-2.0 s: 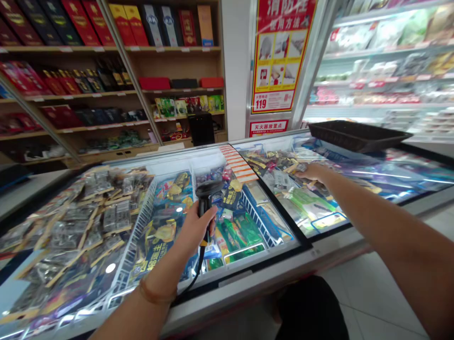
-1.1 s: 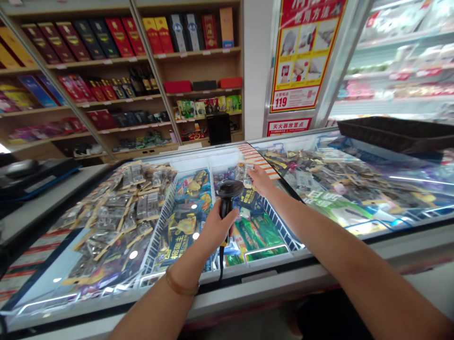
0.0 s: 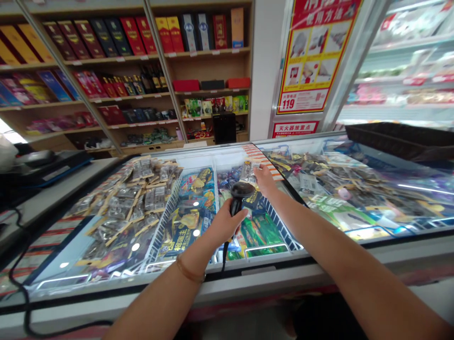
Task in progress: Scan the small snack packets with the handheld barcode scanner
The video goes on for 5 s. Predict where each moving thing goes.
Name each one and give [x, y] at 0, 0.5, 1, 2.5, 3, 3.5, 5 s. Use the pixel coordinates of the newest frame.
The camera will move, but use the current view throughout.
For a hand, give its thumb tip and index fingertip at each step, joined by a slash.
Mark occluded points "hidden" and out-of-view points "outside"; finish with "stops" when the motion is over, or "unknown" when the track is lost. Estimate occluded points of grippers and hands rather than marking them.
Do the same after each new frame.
black handheld barcode scanner: [239, 195] [160, 205] [79, 237] [227, 187] [203, 189] [214, 191] [233, 193]
small clear snack packet with tan edges: [250, 172] [207, 183] [156, 191] hidden hidden hidden hidden
small clear snack packet with tan edges: hidden hidden hidden [295, 161] [225, 192] [231, 183] [248, 168]
left hand: [250, 209]/[241, 207] [175, 219]/[169, 221] [104, 244]/[105, 246] [239, 197]/[231, 199] [217, 190]/[211, 194] [228, 195]/[220, 198] [243, 210]/[234, 210]
right hand: [252, 166]/[252, 169] [199, 174]/[209, 178] [159, 182]/[162, 180] [296, 163]/[298, 159] [226, 194]/[232, 195] [227, 191]/[232, 184] [249, 167]/[246, 167]

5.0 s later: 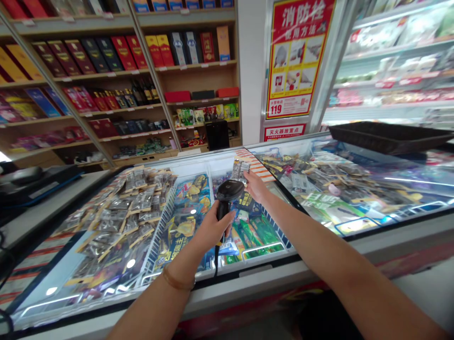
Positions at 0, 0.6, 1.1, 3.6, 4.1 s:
black handheld barcode scanner: [226, 196] [212, 196] [60, 238] [207, 203] [205, 202]
small clear snack packet with tan edges: [240, 171] [240, 178] [188, 185] hidden hidden
small clear snack packet with tan edges: hidden hidden hidden [272, 162] [229, 175]
left hand: [237, 211]/[228, 213] [226, 205]/[218, 207] [89, 239]/[88, 249] [219, 210]/[212, 215] [218, 209]/[210, 213]
right hand: [242, 171]/[239, 170] [241, 174]/[240, 175] [191, 187]/[190, 186] [272, 158]/[272, 161] [230, 173]/[235, 180]

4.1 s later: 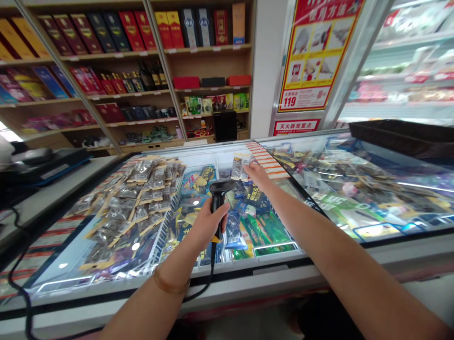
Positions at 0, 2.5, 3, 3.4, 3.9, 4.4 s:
black handheld barcode scanner: [219, 195] [197, 190] [218, 187] [222, 189] [215, 190] [210, 192]
small clear snack packet with tan edges: hidden hidden hidden hidden [306, 164] [231, 166]
left hand: [233, 203]/[223, 206] [215, 199]/[206, 202] [235, 196]/[225, 203] [236, 200]/[226, 206] [230, 202]/[221, 205] [223, 204]/[216, 205]

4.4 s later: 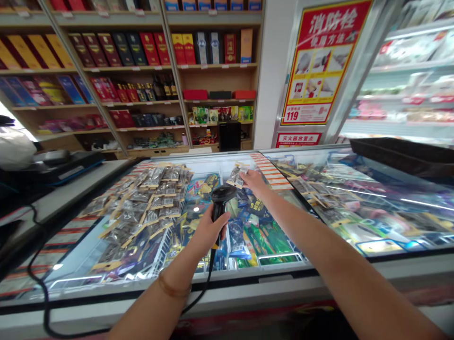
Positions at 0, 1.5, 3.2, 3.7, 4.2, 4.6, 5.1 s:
black handheld barcode scanner: [220, 200] [197, 205] [213, 196] [223, 201] [222, 204] [233, 206] [233, 206]
small clear snack packet with tan edges: hidden hidden hidden [298, 173] [238, 181] stops
left hand: [233, 212]/[225, 213] [211, 214]/[203, 218] [229, 204]/[221, 206] [237, 209]/[228, 211] [235, 213]/[226, 215] [244, 220]/[235, 218] [244, 221]/[234, 219]
right hand: [238, 174]/[239, 174] [229, 183]/[233, 176] [293, 181]/[298, 182] [296, 177]/[303, 173] [239, 174]/[237, 177] [242, 177]/[239, 177] unknown

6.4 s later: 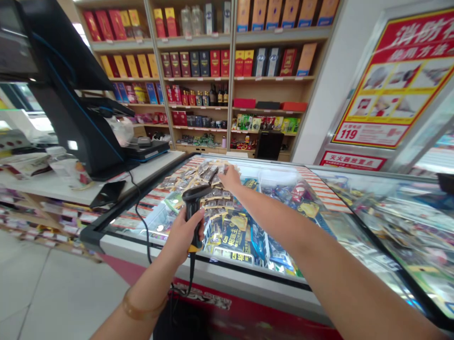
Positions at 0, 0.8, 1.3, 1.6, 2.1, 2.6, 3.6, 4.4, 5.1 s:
black handheld barcode scanner: [193, 202] [287, 195] [291, 203] [290, 203] [289, 203] [292, 204] [240, 192] [248, 192] [290, 201]
small clear snack packet with tan edges: hidden hidden [387, 209] [356, 185] [295, 185] [294, 184] [266, 173] hidden hidden
left hand: [209, 208]/[200, 215] [304, 205]/[289, 205] [307, 213]/[293, 214] [305, 214]/[291, 214] [305, 215]/[289, 215] [305, 220]/[291, 217] [254, 202]/[243, 205] [265, 200]/[253, 203] [306, 213]/[292, 212]
right hand: [218, 174]/[223, 170] [336, 198]/[334, 195] [377, 211]/[390, 212] [356, 187]/[359, 188] [295, 184]/[294, 183] [296, 185]/[293, 186] [269, 174]/[269, 169] [276, 173]/[272, 174] [420, 245]/[389, 231]

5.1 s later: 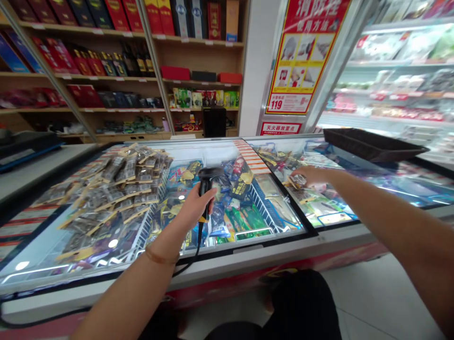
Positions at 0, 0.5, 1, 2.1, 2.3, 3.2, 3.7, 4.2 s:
black handheld barcode scanner: [206, 180] [203, 181] [210, 184] [215, 185] [211, 182] [99, 199] [173, 178] [213, 182]
small clear snack packet with tan edges: [297, 180] [286, 151] [223, 163] [224, 163] [225, 162] [137, 153] hidden hidden
left hand: [220, 189]/[211, 191] [217, 187]/[208, 190] [220, 193]/[212, 195] [225, 198]/[217, 196] [222, 193]/[213, 193] [117, 205]/[112, 214] [188, 183]/[181, 189] [226, 191]/[217, 193]
right hand: [308, 186]/[293, 181] [288, 156]/[285, 153] [222, 163]/[224, 160] [224, 162]/[224, 160] [225, 162]/[226, 160] [134, 148]/[139, 144] [211, 164]/[208, 161] [290, 166]/[294, 165]

